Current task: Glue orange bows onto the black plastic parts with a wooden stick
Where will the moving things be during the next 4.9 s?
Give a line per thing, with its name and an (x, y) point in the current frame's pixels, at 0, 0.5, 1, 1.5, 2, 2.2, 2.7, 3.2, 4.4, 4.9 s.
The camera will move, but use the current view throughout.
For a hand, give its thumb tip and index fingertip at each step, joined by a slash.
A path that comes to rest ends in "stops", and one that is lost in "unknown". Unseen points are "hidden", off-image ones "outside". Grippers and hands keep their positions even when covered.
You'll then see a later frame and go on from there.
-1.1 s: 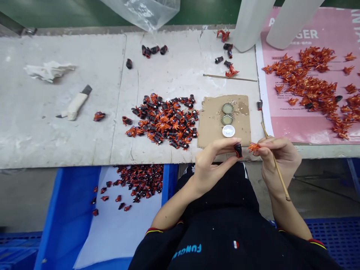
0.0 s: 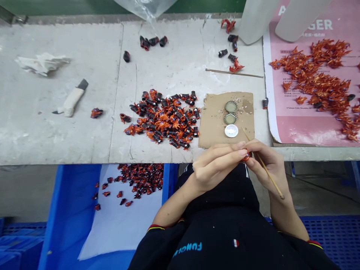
wooden glue stick: (264, 167) (265, 162) (265, 161) (263, 165) (270, 169) (277, 174) (264, 165) (279, 144) (291, 135) (278, 131)
black plastic part: (245, 156) (250, 158) (244, 166) (242, 165) (243, 171) (250, 183) (245, 166) (133, 112) hidden hidden
orange plastic bow: (246, 159) (253, 159) (242, 170) (245, 168) (248, 175) (255, 186) (252, 169) (131, 118) hidden hidden
left hand: (243, 160)/(250, 153) (241, 169)/(257, 156) (249, 176)/(254, 166) (246, 171)/(250, 164) (254, 186)/(257, 172) (263, 196)/(263, 182) (262, 182)/(252, 168) (148, 122)/(140, 106) unknown
right hand: (240, 159)/(239, 157) (242, 163)/(242, 160) (241, 168)/(238, 163) (236, 169)/(238, 164) (239, 176)/(246, 175) (243, 183)/(250, 184) (248, 176)/(243, 168) (265, 140)/(258, 127) (282, 124)/(288, 104) (261, 122)/(257, 104)

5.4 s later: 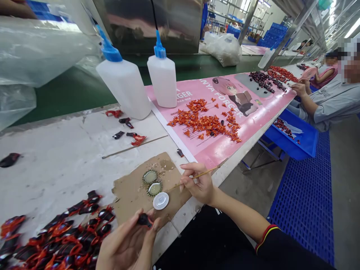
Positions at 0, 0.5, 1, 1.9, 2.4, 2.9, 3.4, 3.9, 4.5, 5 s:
wooden glue stick: (194, 178) (201, 174) (182, 189) (177, 188) (176, 189) (175, 189) (176, 192) (226, 145) (218, 153) (199, 232)
black plastic part: (145, 221) (156, 216) (146, 223) (155, 223) (155, 223) (156, 222) (154, 222) (154, 222) (152, 225) (155, 231)
orange plastic bow: (201, 137) (201, 137) (201, 137) (201, 137) (201, 137) (201, 137) (201, 137) (201, 137) (201, 141) (172, 228)
left hand: (160, 219)/(137, 215) (167, 220)/(144, 217) (163, 223)/(133, 227) (168, 227)/(139, 222) (166, 227)/(141, 221) (166, 226)/(142, 222) (166, 227)/(142, 222) (167, 225)/(141, 222) (167, 228)/(141, 225) (166, 234)/(141, 235)
right hand: (179, 183)/(176, 168) (187, 175)/(184, 168) (169, 195)/(162, 193) (171, 185)/(171, 183) (168, 186)/(168, 188) (168, 185)/(166, 187) (167, 191)/(166, 192) (210, 128)/(203, 123) (199, 146)/(201, 147) (173, 232)/(175, 234)

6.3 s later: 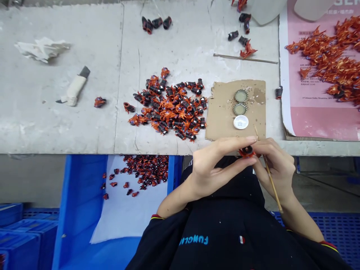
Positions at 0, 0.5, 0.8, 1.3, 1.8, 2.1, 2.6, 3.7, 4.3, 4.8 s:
wooden glue stick: (268, 170) (265, 172) (263, 170) (264, 167) (268, 172) (266, 158) (290, 151) (300, 125) (304, 126) (301, 122)
black plastic part: (246, 150) (246, 150) (245, 150) (239, 151) (242, 154) (236, 146) hidden hidden hidden hidden
orange plastic bow: (245, 154) (254, 154) (245, 153) (245, 151) (250, 155) (244, 144) hidden hidden hidden hidden
black plastic part: (167, 22) (167, 22) (167, 22) (167, 22) (167, 22) (167, 22) (167, 22) hidden (212, 125) (231, 132)
right hand: (243, 154)/(243, 157) (241, 152)/(246, 159) (240, 152)/(243, 156) (240, 154)/(239, 151) (243, 159)/(235, 157) (240, 149)/(242, 136) (268, 136)/(268, 120) (272, 118)/(280, 99) (279, 116)/(285, 99) (291, 110)/(290, 101)

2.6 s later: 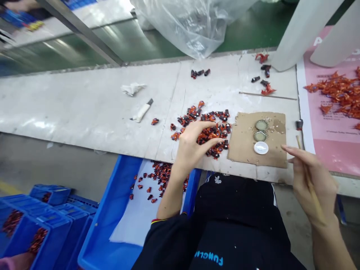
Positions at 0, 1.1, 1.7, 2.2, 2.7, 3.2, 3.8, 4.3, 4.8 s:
wooden glue stick: (310, 180) (316, 156) (320, 157) (317, 153) (299, 151) (297, 153) (295, 154) (330, 158) (349, 125)
black plastic part: (207, 72) hidden (236, 147) (251, 155) stops
left hand: (220, 134)/(215, 125) (244, 143)/(247, 142) (244, 152)/(243, 140) (257, 165)/(255, 150) (256, 166)/(255, 151) (255, 165)/(254, 152) (254, 164)/(253, 151) stops
right hand: (287, 162)/(286, 148) (289, 147)/(295, 132) (296, 145)/(299, 133) (307, 142)/(304, 134) (287, 142)/(284, 137) (287, 144)/(285, 138) (285, 147)/(283, 144) (326, 149)/(316, 142) (340, 111)/(344, 105)

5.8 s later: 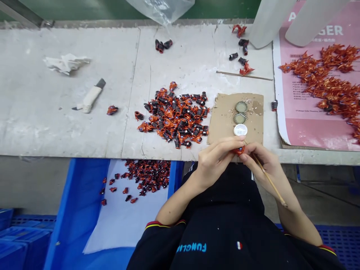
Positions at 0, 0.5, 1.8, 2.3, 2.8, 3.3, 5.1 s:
wooden glue stick: (265, 174) (263, 178) (260, 173) (262, 176) (256, 167) (265, 154) hidden
black plastic part: (236, 149) (240, 154) (234, 156) (236, 162) (228, 148) (206, 133) hidden
orange plastic bow: (240, 151) (240, 157) (240, 157) (241, 164) (233, 148) (205, 128) hidden
left hand: (239, 153)/(247, 145) (245, 164)/(248, 152) (247, 167)/(228, 159) (246, 175)/(228, 164) (242, 160)/(225, 143) (202, 131)/(201, 125) unknown
right hand: (238, 155)/(242, 162) (239, 158)/(241, 161) (237, 162)/(232, 156) (241, 167)/(238, 171) (238, 154)/(233, 142) (257, 147)/(254, 129) unknown

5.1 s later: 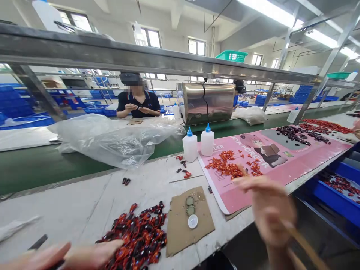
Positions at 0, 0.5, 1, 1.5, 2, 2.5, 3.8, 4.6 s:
wooden glue stick: (284, 221) (252, 218) (233, 216) (211, 211) (210, 210) (207, 213) (240, 185) (215, 222)
black plastic part: hidden hidden outside (178, 239) (180, 234) (181, 236) (179, 232) (185, 239)

